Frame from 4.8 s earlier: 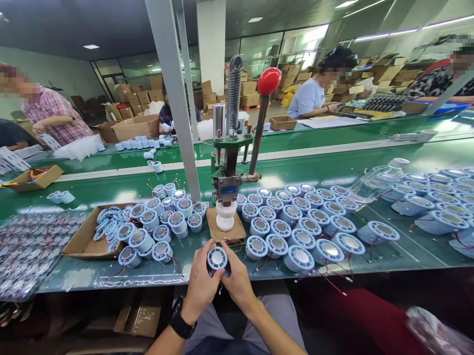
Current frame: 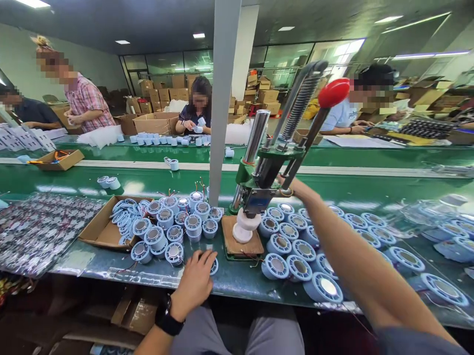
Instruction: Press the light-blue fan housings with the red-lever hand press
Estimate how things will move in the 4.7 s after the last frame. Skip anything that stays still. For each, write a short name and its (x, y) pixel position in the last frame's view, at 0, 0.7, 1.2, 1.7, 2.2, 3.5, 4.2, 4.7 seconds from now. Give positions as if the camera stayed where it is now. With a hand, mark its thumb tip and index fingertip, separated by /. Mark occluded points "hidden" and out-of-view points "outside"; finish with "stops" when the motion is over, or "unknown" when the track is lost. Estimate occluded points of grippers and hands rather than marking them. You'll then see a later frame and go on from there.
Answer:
press lever with red knob: (318, 120) (318, 120) (318, 120) (318, 120) (318, 120) (318, 120) (305, 124) (324, 255)
light-blue fan housing: hidden (245, 276) (242, 273) (246, 278) (226, 275) (222, 273) (245, 223) (246, 226)
light-blue slotted ring cover: (212, 265) (213, 260) (215, 277) (213, 282) (225, 272) (222, 269) hidden hidden
left hand: (206, 275)/(217, 250) (210, 266)/(213, 241) (214, 267)/(218, 266) (213, 273)/(216, 271) (224, 258)/(227, 261) (228, 279)/(223, 257) (255, 232)/(249, 217) (251, 236)/(240, 209)

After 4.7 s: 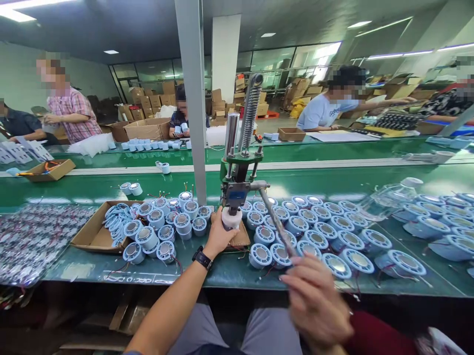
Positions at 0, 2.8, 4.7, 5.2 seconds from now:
press lever with red knob: (281, 233) (275, 120) (275, 120) (269, 126)
light-blue fan housing: hidden (271, 177) (217, 262) (230, 217)
light-blue slotted ring cover: hidden (206, 264) (217, 259) hidden
left hand: (236, 230)/(224, 206) (196, 270)/(207, 254) (219, 267)/(216, 246) (233, 225)/(229, 210)
right hand: (284, 198)/(285, 183) (265, 176)/(269, 171) (236, 255)/(226, 229) (278, 79)/(258, 106)

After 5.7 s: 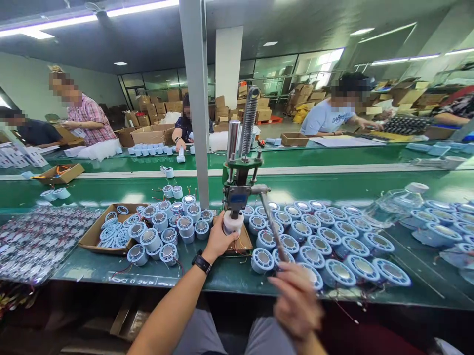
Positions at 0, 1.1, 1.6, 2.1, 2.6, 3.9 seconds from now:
press lever with red knob: (276, 237) (273, 129) stops
light-blue fan housing: (233, 224) (237, 232) (450, 306) hidden hidden hidden
light-blue fan housing: (168, 253) (168, 253) (168, 253) (168, 253) (212, 267) (213, 267)
light-blue slotted ring cover: hidden (237, 227) (459, 303) hidden hidden hidden
light-blue slotted ring cover: hidden hidden hidden (182, 271) (189, 265) (213, 264)
left hand: (237, 234)/(227, 211) (162, 252)/(174, 239) unknown
right hand: (310, 292)/(296, 282) (228, 231)/(251, 219) (420, 289)/outside (277, 265)/(273, 248) (210, 272)/(207, 253) (219, 279)/(215, 252)

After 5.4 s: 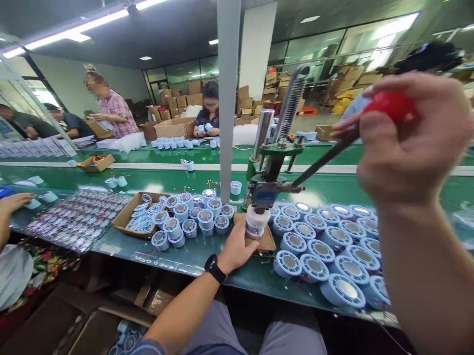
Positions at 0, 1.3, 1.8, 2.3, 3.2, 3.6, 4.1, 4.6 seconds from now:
press lever with red knob: (347, 140) (324, 115) stops
light-blue fan housing: (256, 227) outside hidden hidden hidden hidden hidden hidden
light-blue fan housing: (174, 231) (179, 230) (223, 254) (240, 272) (257, 276) (253, 274) (239, 265) (237, 262)
light-blue slotted ring cover: hidden hidden hidden hidden (225, 261) (224, 250) (240, 262) (237, 259)
left hand: (258, 245)/(255, 221) (185, 232)/(175, 213) (211, 262)/(229, 241) (143, 207)/(137, 210) (224, 268)/(226, 249) (222, 259)/(218, 232) (237, 267)/(235, 237) (239, 267)/(235, 244)
right hand: (378, 116)/(373, 90) outside (278, 263)/(265, 245) (240, 281)/(232, 270) (257, 284)/(251, 268) (253, 281)/(248, 268) (243, 270)/(246, 249) (241, 270)/(236, 249)

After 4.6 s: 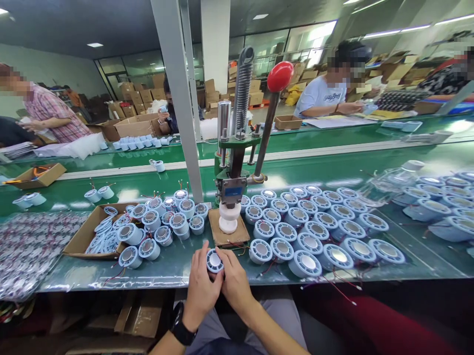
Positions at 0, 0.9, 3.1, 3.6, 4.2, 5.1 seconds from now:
press lever with red knob: (273, 106) (292, 147) (270, 112) stops
light-blue fan housing: (215, 262) (227, 216) hidden hidden hidden hidden
light-blue fan housing: hidden hidden (277, 176) (243, 209) (184, 269) (242, 271)
light-blue slotted ring cover: hidden hidden hidden hidden (88, 222) (207, 263)
left hand: (216, 268)/(210, 245) (236, 225)/(227, 205) unknown
right hand: (219, 270)/(212, 250) (284, 79)/(270, 89) (280, 179)/(281, 169) unknown

